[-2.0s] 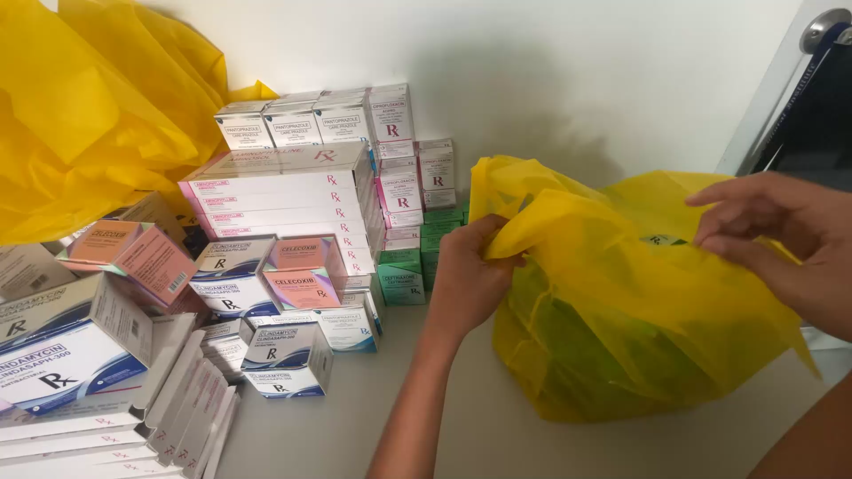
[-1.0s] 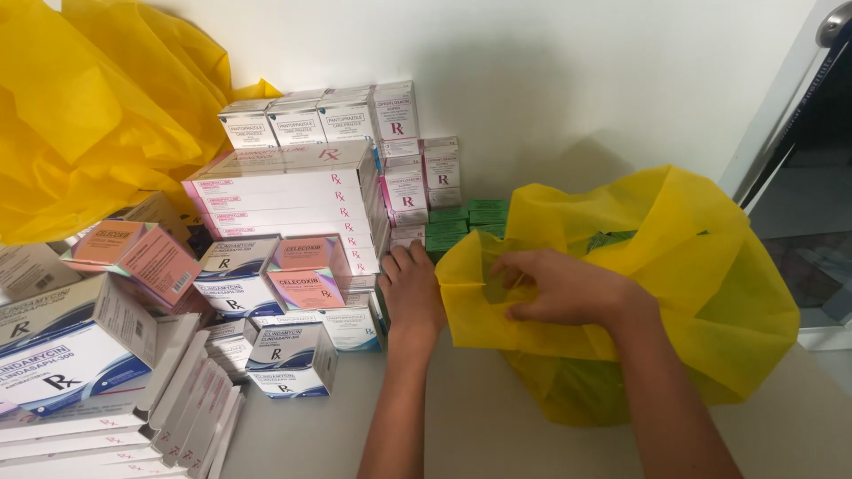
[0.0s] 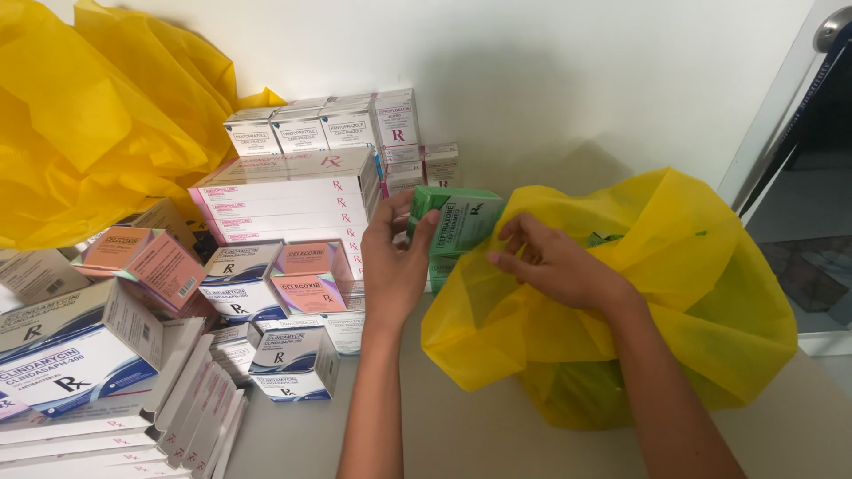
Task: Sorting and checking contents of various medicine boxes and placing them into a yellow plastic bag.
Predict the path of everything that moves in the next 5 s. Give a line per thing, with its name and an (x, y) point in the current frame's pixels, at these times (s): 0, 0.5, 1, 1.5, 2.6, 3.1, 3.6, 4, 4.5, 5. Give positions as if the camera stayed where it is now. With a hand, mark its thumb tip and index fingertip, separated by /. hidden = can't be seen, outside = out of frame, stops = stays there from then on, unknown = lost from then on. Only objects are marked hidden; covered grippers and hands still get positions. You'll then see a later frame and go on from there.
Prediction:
green ceftriaxone box: (455, 220) (471, 212) (500, 220) (505, 219) (503, 232) (505, 233) (512, 234) (512, 234) (504, 235) (513, 235)
left hand: (435, 213)/(424, 194) (453, 212)/(435, 184) (481, 220)/(470, 201) (496, 230)/(488, 197) (506, 248)/(484, 205) (503, 250)/(484, 197) (483, 248)/(484, 203) (484, 247)/(485, 207) (501, 241)/(480, 211) (490, 241)/(488, 204)
right hand: (492, 260)/(509, 249) (489, 247)/(512, 171) (492, 247)/(501, 169) (496, 249)/(507, 163) (504, 261)/(501, 193) (504, 262)/(502, 198) (505, 266)/(501, 202) (506, 267)/(502, 204) (504, 274)/(499, 203) (504, 267)/(506, 201)

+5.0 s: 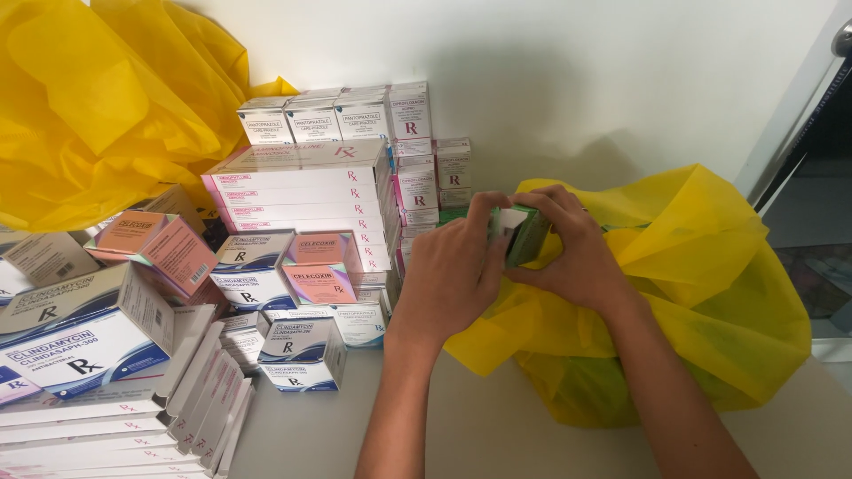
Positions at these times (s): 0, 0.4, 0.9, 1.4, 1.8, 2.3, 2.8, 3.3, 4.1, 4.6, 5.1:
green ceftriaxone box: (522, 236) (521, 232) (531, 212) (540, 208) (553, 200) (567, 204) (488, 292) stops
plastic tray with vial and ampoule: hidden hidden hidden hidden (492, 232) (456, 211) (450, 208) (491, 227) (486, 244) (493, 218) (495, 218)
folded white paper leaflet: hidden hidden hidden hidden hidden (439, 216) (436, 213) (491, 229) (521, 229) (538, 229) (538, 229)
left hand: (499, 241)/(499, 203) (505, 241)/(501, 218) (492, 237)/(500, 226) (496, 244)/(510, 236) (499, 234)/(510, 233) (427, 222)/(433, 230) (422, 213)/(423, 223) (463, 222)/(464, 233) (463, 207)/(454, 219) (501, 241)/(494, 219) (494, 246)/(494, 221)
right hand: (511, 267)/(515, 201) (512, 264)/(517, 201) (520, 251)/(541, 166) (536, 232)/(571, 144) (589, 176)/(600, 138) (589, 174)/(599, 152) (503, 218)/(508, 205) (490, 236)/(504, 206) (503, 237)/(495, 253) (511, 219)/(512, 227) (512, 219)/(513, 230)

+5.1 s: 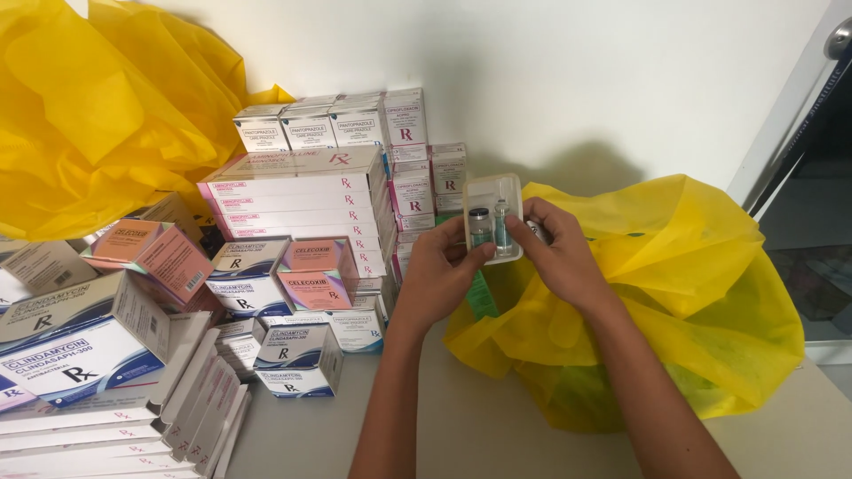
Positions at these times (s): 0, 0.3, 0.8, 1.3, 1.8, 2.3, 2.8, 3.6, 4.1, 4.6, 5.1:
green ceftriaxone box: (481, 295) (481, 295) (481, 295) (481, 295) (481, 295) (481, 295) (481, 295) (481, 295) (468, 289) (500, 237) (513, 220)
plastic tray with vial and ampoule: (493, 220) (494, 219) (486, 223) (484, 223) (488, 223) (492, 221) (479, 219) (441, 210) (436, 206) (412, 200) (421, 196)
folded white paper leaflet: (535, 230) (535, 230) (534, 234) (532, 229) (534, 230) (536, 228) (537, 219) (447, 218) (444, 215) (420, 205) (432, 200)
left hand: (491, 247)/(491, 223) (490, 247)/(489, 225) (504, 247)/(485, 210) (499, 245)/(483, 212) (502, 247)/(485, 214) (491, 241)/(487, 211) (482, 235)/(477, 206) (451, 218)/(442, 208) (449, 216)/(440, 202) (423, 207)/(413, 184) (432, 205)/(433, 174)
right hand: (510, 221)/(511, 231) (510, 222)/(510, 231) (503, 228)/(506, 232) (507, 220)/(506, 229) (502, 225)/(506, 228) (510, 222)/(509, 227) (533, 210)/(530, 200) (502, 227)/(508, 199) (460, 315)/(454, 269) (515, 246)/(531, 203) (520, 242)/(555, 179)

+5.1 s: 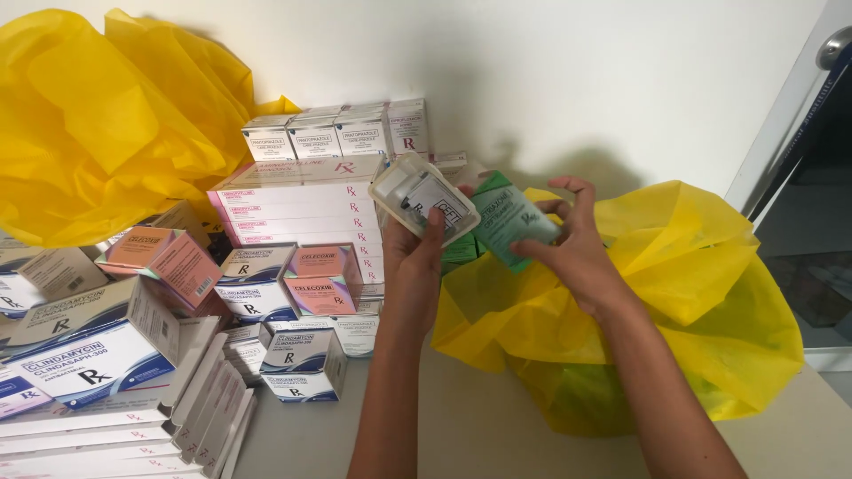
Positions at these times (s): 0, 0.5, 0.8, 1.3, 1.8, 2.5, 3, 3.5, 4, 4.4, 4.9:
green ceftriaxone box: (513, 224) (496, 243) (480, 272) (475, 273) (481, 274) (482, 280) (487, 270) (496, 258) (517, 248) (510, 249) (522, 240)
plastic tray with vial and ampoule: (425, 201) (432, 199) (454, 202) (439, 199) (455, 217) (480, 231) (480, 233) hidden hidden hidden hidden
folded white paper leaflet: (435, 205) (444, 207) (466, 210) (449, 207) (464, 217) (490, 228) hidden hidden hidden hidden hidden
left hand: (435, 209)/(436, 180) (447, 216)/(447, 179) (466, 220)/(463, 176) (450, 216)/(428, 175) (458, 228)/(442, 206) (482, 250)/(464, 214) (484, 240)/(474, 220) (488, 229)/(480, 210) (486, 220)/(483, 189) (481, 213)/(498, 195) (503, 218)/(514, 193)
right hand: (522, 245)/(555, 184) (488, 268)/(513, 178) (471, 295)/(501, 197) (480, 297)/(496, 224) (482, 298)/(499, 232) (482, 301)/(501, 219) (491, 293)/(509, 220) (500, 284)/(524, 215) (526, 276)/(536, 160) (531, 266)/(525, 192) (537, 263)/(549, 179)

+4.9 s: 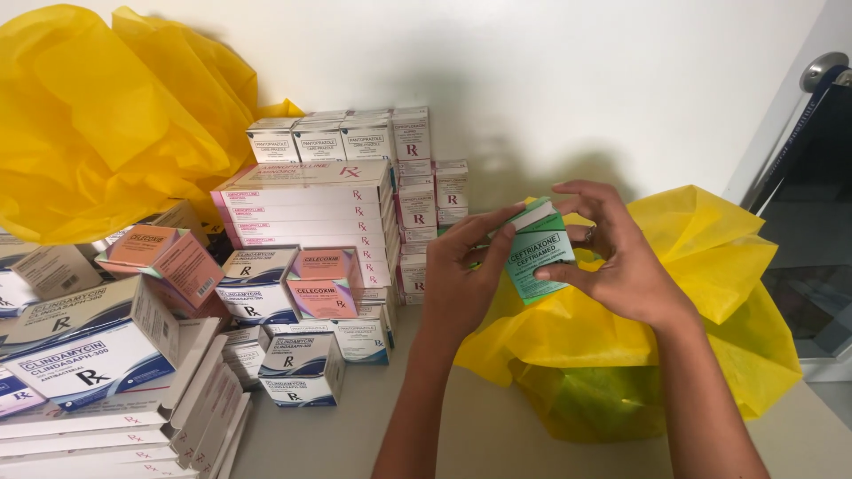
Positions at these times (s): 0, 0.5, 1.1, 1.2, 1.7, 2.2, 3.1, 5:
yellow plastic bag with green boxes: (631, 317) (631, 317) (631, 317) (631, 317) (638, 320) (647, 318) (665, 329) (676, 331)
green ceftriaxone box: (539, 253) (547, 248) (568, 280) (565, 267) (568, 228) (640, 308) (710, 292) (711, 330)
left hand: (511, 229)/(521, 204) (530, 252)/(541, 207) (551, 271)/(568, 237) (549, 261)/(558, 226) (545, 245)/(522, 208) (622, 334)/(629, 282) (636, 447)/(705, 469) (577, 310)/(594, 303)
right hand: (541, 274)/(555, 191) (548, 275)/(550, 186) (584, 285)/(585, 221) (598, 293)/(602, 233) (662, 379)/(650, 355) (668, 335)/(647, 277) (727, 271)/(735, 257) (830, 296)/(827, 286)

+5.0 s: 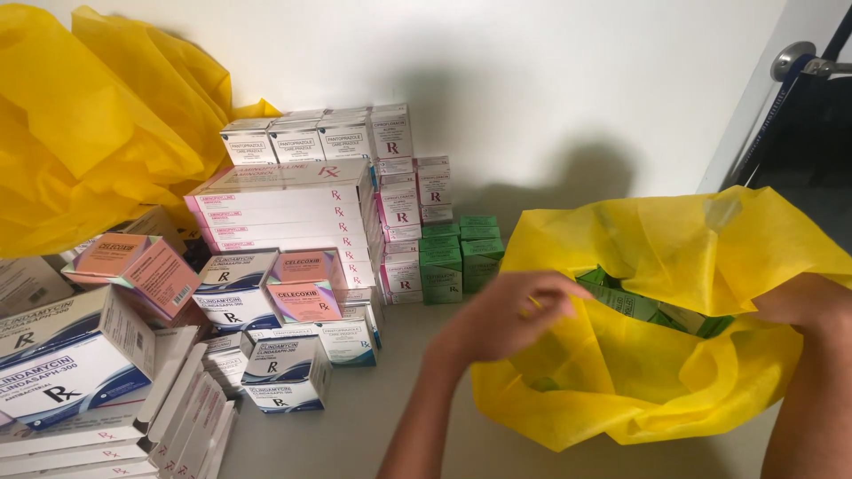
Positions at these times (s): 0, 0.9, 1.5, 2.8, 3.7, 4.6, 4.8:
green ceftriaxone box: (441, 273) (452, 281) (485, 240) (526, 240) stops
left hand: (563, 302)/(579, 295) (443, 302)/(444, 269) (490, 247)/(458, 222) (475, 240)/(492, 224) (496, 255)/(488, 252) (479, 246)/(473, 253) (471, 242)/(467, 252)
right hand: (803, 280)/(800, 271) (481, 314)/(482, 281) (482, 288)/(498, 210) (510, 280)/(510, 203) (498, 291)/(496, 215) (505, 288)/(516, 217) (513, 286)/(523, 215)

